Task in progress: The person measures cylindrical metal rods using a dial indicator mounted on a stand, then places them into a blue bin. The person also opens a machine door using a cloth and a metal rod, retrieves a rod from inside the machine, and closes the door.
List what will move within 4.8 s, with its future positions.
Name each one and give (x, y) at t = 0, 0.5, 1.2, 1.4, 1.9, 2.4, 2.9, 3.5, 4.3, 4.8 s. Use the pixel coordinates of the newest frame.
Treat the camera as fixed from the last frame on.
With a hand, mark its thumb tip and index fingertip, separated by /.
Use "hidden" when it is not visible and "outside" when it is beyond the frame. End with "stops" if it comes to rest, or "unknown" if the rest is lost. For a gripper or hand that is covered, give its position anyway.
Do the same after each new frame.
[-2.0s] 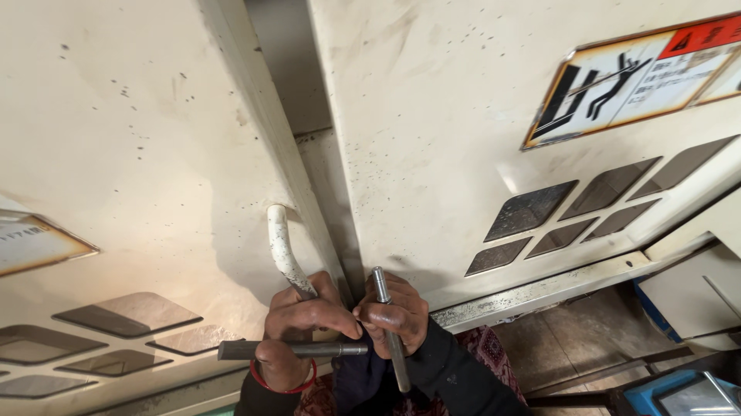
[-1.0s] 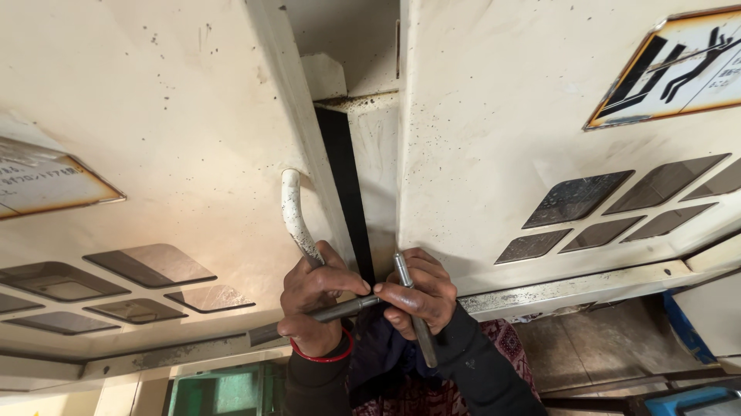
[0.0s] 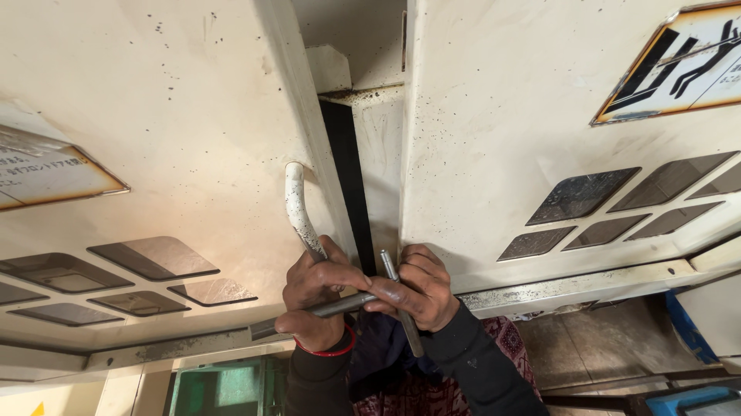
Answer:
left hand: (268, 333)/(360, 279) (341, 324)/(368, 276) (281, 338)/(362, 287) (283, 338)/(362, 287) (310, 330)/(363, 284) (314, 326)/(363, 286) (309, 320)/(364, 285) (304, 323)/(362, 286) stops
right hand: (361, 310)/(367, 281) (374, 315)/(378, 280) (377, 307)/(379, 290) (374, 304)/(375, 288) (372, 297)/(372, 286) (372, 299)/(373, 286) (373, 300)/(373, 287) (372, 301)/(372, 288) (380, 303)/(374, 281) (381, 298)/(378, 277)

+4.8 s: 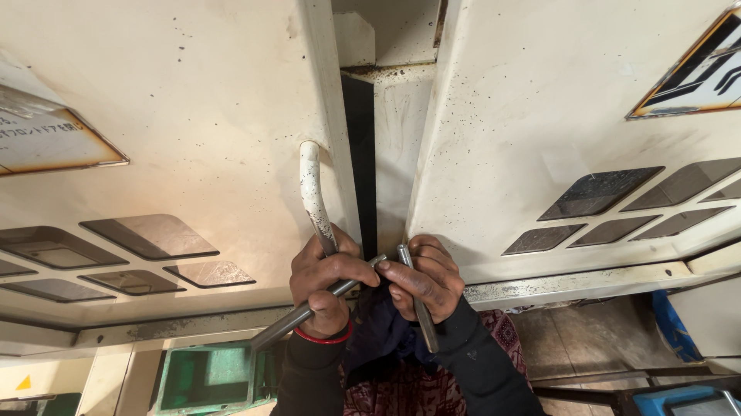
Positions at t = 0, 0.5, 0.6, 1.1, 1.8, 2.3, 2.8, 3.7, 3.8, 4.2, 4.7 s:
cream sliding door with white handle: (181, 149) (180, 150) (179, 150) (156, 152) (120, 158) outside outside outside stops
cream sliding door with chrome handle: (582, 134) (581, 134) (581, 134) (584, 138) (583, 135) (612, 140) (719, 216) hidden hidden hidden hidden
dark steel rod: (320, 302) (316, 303) (314, 306) (301, 308) (265, 309) (111, 345) outside (144, 186) (140, 180) (240, 294) (229, 322)
dark steel rod: (418, 298) (417, 299) (417, 299) (417, 300) (421, 298) (490, 296) (729, 354) (345, 318) (344, 313) (318, 291) (177, 139)
shiny machined steel rod: hidden hidden hidden hidden hidden (149, 176) (149, 176) (101, 141) (102, 140) (220, 279) (193, 311)
navy blue cloth: (386, 330) (384, 330) (384, 330) (381, 332) (393, 333) (432, 316) (547, 321) hidden hidden hidden hidden
left hand: (310, 311)/(372, 273) (306, 314)/(372, 275) (302, 314)/(371, 275) (286, 314)/(355, 276) (253, 305)/(321, 273) (81, 323)/(146, 308) outside/(9, 352) (133, 176)/(123, 157) (135, 168)/(130, 168) (232, 290)/(241, 271) (233, 322)/(230, 296)
right hand: (388, 286)/(387, 265) (388, 288)/(386, 267) (388, 290)/(384, 268) (387, 283)/(381, 270) (387, 273)/(384, 268) (464, 268)/(463, 261) outside/(714, 275) (332, 315)/(330, 302) (334, 315)/(333, 303) (309, 295)/(312, 281) (191, 137)/(212, 122)

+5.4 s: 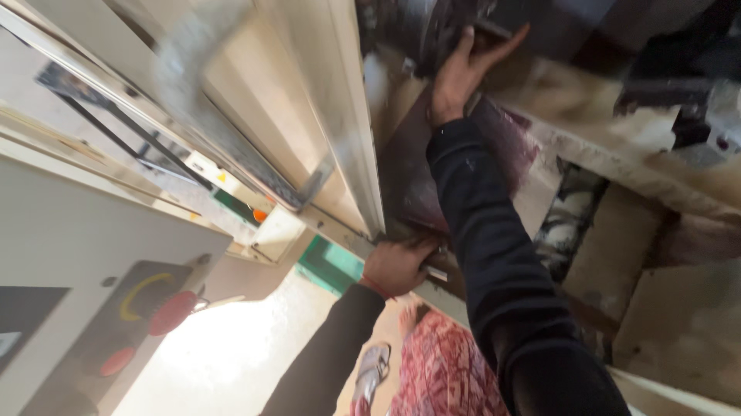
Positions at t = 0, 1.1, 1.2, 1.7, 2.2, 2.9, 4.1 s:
dark steel rod: (428, 270) (420, 261) (420, 261) (413, 264) outside outside outside
dark steel rod: (489, 25) (473, 19) (472, 26) (479, 65) hidden hidden hidden
shiny machined steel rod: (435, 251) (425, 245) (425, 244) (424, 255) outside outside outside
left hand: (425, 269)/(443, 241) (421, 261)/(433, 240) (421, 258)/(432, 239) (413, 259)/(422, 245) outside outside outside
right hand: (477, 32)/(535, 20) (440, 42)/(514, 14) (450, 43)/(507, 15) (492, 87)/(509, 79) outside outside outside

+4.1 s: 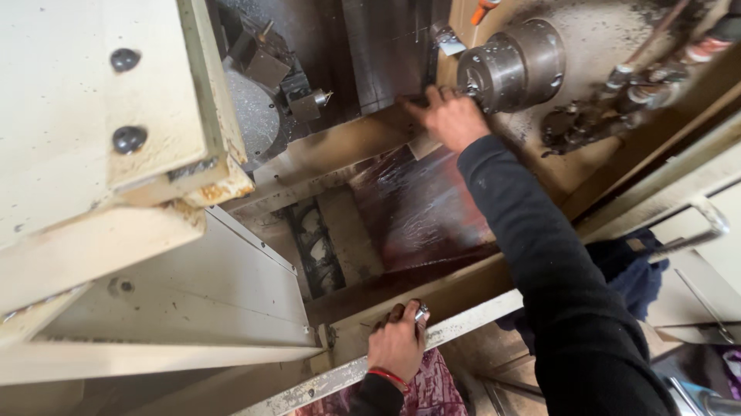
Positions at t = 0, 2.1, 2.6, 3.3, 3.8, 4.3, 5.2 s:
cream sliding door with chrome handle: (689, 220) (689, 220) (689, 220) (689, 220) (689, 220) (689, 220) (693, 190)
dark steel rod: (446, 96) hidden hidden (459, 81) stops
shiny machined steel rod: (419, 317) (409, 331) (410, 331) (417, 322) (418, 322) (402, 308) (414, 315)
shiny machined steel rod: (423, 311) (413, 323) (413, 325) (419, 315) (420, 315) (405, 301) (415, 308)
left hand: (422, 321)/(413, 301) (415, 329)/(404, 316) (415, 330)/(407, 317) (421, 325)/(413, 310) (417, 327)/(408, 309) (404, 313)/(394, 297) (416, 316)/(410, 303)

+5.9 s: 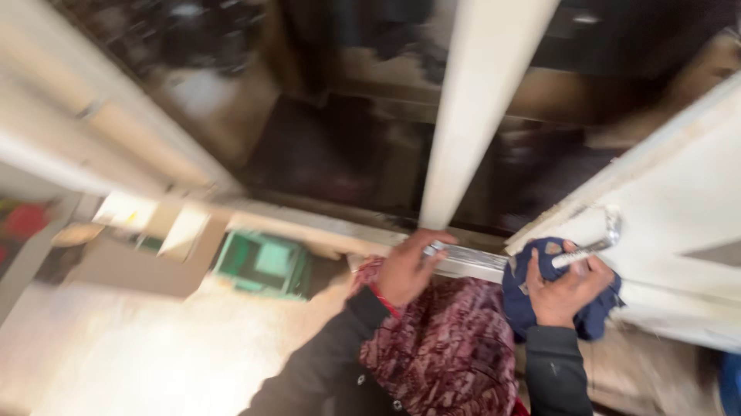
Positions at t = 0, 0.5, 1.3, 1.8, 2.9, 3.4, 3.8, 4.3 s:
cream sliding door with white handle: (98, 121) (98, 121) (98, 121) (132, 59) (365, 74) (387, 177) stops
cream sliding door with chrome handle: (671, 220) (518, 168) (542, 155) (610, 154) (715, 231) (608, 187) stops
shiny machined steel rod: (438, 251) (155, 268) (128, 232) (147, 87) (486, 237) (458, 271) (543, 361) outside
shiny machined steel rod: (430, 250) (311, 242) (121, 230) (139, 88) (455, 231) (447, 267) (533, 354) (614, 313)
navy blue cloth: (556, 289) (503, 243) (499, 247) (512, 270) (547, 303) (515, 279) (544, 276) (544, 276)
left hand: (442, 252)/(447, 240) (161, 269)/(154, 261) (134, 229)/(125, 232) (159, 70)/(170, 78) (479, 237)/(489, 227) (471, 264)/(479, 262) (550, 363)/(553, 349) (612, 317)/(620, 317)
right hand: (540, 255)/(572, 253) (488, 225)/(517, 217) (478, 234)/(508, 225) (477, 236)/(501, 234) (487, 257)/(523, 247) (481, 288)/(520, 267) (534, 377)/(518, 353) outside

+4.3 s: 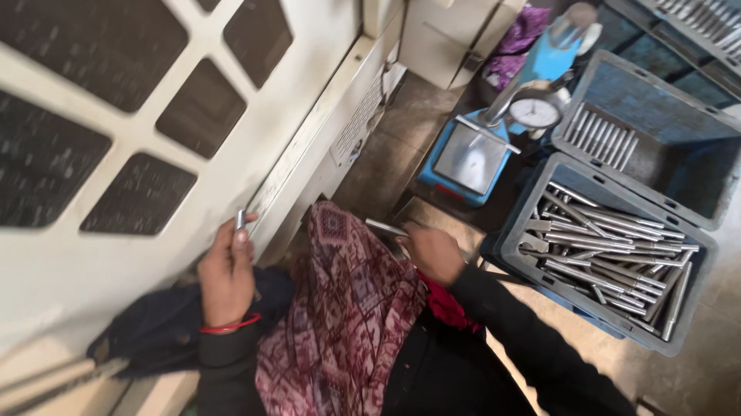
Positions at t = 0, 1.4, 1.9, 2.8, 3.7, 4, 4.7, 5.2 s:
shiny machined steel rod: (391, 229) (488, 165) (490, 159) (497, 144) (494, 143) (488, 149) (477, 177) (481, 168)
left hand: (241, 233)/(251, 217) (231, 225)/(234, 209) (229, 225)/(231, 208) (229, 226)/(230, 209) stops
right hand: (395, 237)/(403, 232) (462, 180)/(472, 177) (464, 175)/(474, 174) (471, 160)/(481, 160) (466, 160)/(479, 153) (464, 166)/(471, 165) (473, 174)/(487, 171) (461, 180)/(470, 173)

